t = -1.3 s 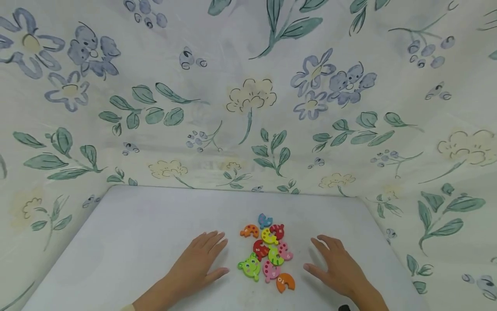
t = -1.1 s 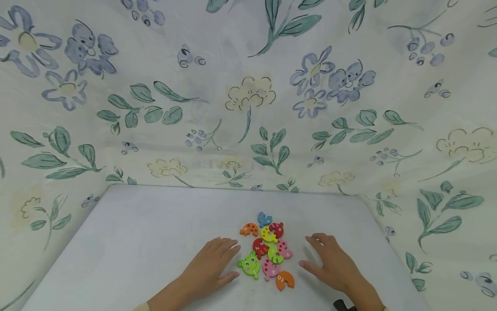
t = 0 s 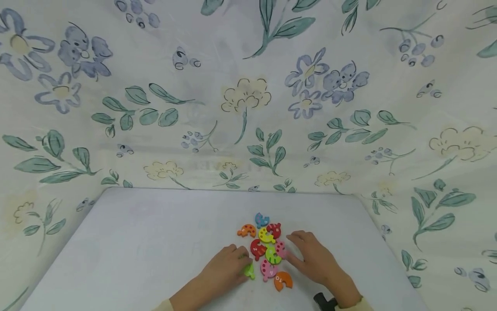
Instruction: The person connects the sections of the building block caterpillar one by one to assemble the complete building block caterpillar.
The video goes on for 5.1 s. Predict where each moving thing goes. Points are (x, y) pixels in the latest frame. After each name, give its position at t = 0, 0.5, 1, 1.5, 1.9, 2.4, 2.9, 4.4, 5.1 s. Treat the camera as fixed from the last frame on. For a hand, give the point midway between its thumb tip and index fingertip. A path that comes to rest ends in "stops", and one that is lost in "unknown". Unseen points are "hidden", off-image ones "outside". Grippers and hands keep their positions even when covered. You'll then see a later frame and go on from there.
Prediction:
green caterpillar head block: (246, 270) (224, 267) (205, 263) (188, 260) stops
red number 2 caterpillar segment: (257, 249) (257, 249) (257, 249) (256, 247) (252, 247) (251, 251) (249, 252) (205, 257) (203, 258)
left hand: (245, 273) (222, 270) (199, 265) (183, 262) stops
right hand: (280, 249) (272, 251) (265, 247) (251, 251) (247, 252) (242, 261) (242, 255) (197, 259) (194, 259)

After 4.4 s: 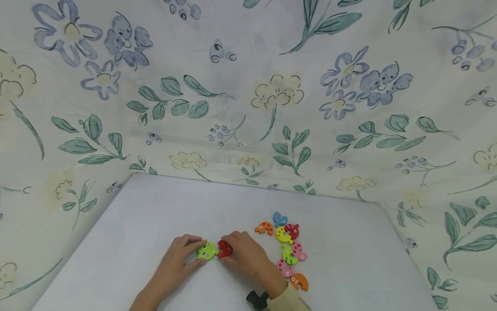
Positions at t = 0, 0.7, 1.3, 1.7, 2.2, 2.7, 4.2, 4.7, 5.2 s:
orange dotted caterpillar segment: (265, 227) (265, 227) (265, 227) (265, 227) (265, 227) (265, 227) (261, 231) (259, 235) (258, 239)
right hand: (216, 251) (213, 251) (224, 257) (240, 265) (265, 259) (277, 254) (257, 239) (256, 240) (252, 243)

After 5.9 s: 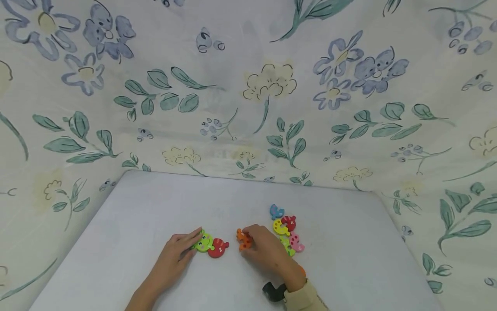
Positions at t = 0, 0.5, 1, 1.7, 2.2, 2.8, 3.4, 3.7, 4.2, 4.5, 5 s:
orange dotted caterpillar segment: (244, 239) (231, 241) (228, 243) stops
right hand: (237, 242) (225, 244) (222, 245) (227, 247) (243, 253) (280, 251) (274, 251) (273, 251) (274, 250) (273, 248) (278, 243)

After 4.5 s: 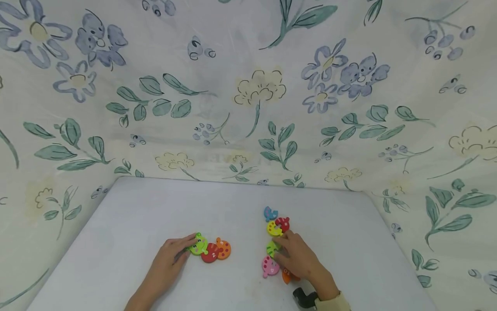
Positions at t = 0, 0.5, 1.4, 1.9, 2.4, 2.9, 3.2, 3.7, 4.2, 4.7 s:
pink dotted caterpillar segment: (270, 266) (270, 266) (270, 264) (258, 260) (254, 266) (247, 262) (240, 246) (224, 232) (219, 233) (218, 234)
right hand: (268, 250) (272, 244) (270, 266) (254, 272) (249, 268) (242, 266) (236, 250) (221, 235) (216, 235) (216, 234)

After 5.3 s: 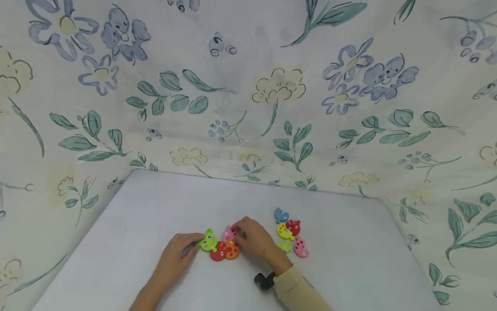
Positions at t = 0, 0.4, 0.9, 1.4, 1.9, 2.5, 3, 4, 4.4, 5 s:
green striped caterpillar segment: (285, 246) (285, 246) (285, 246) (285, 246) (285, 246) (283, 253) (282, 251) (258, 231) (246, 221) (233, 219)
right hand: (228, 235) (236, 235) (260, 230) (283, 235) (285, 244) (281, 250) (277, 253) (255, 234) (242, 225) (228, 222)

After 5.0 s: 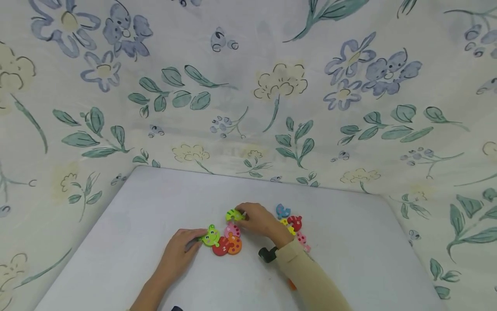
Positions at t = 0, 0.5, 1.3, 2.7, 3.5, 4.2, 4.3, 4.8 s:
green striped caterpillar segment: (235, 215) (232, 218) (234, 219) (235, 219) (236, 222) (237, 225) stops
right hand: (230, 219) (228, 220) (236, 219) (297, 235) (297, 247) stops

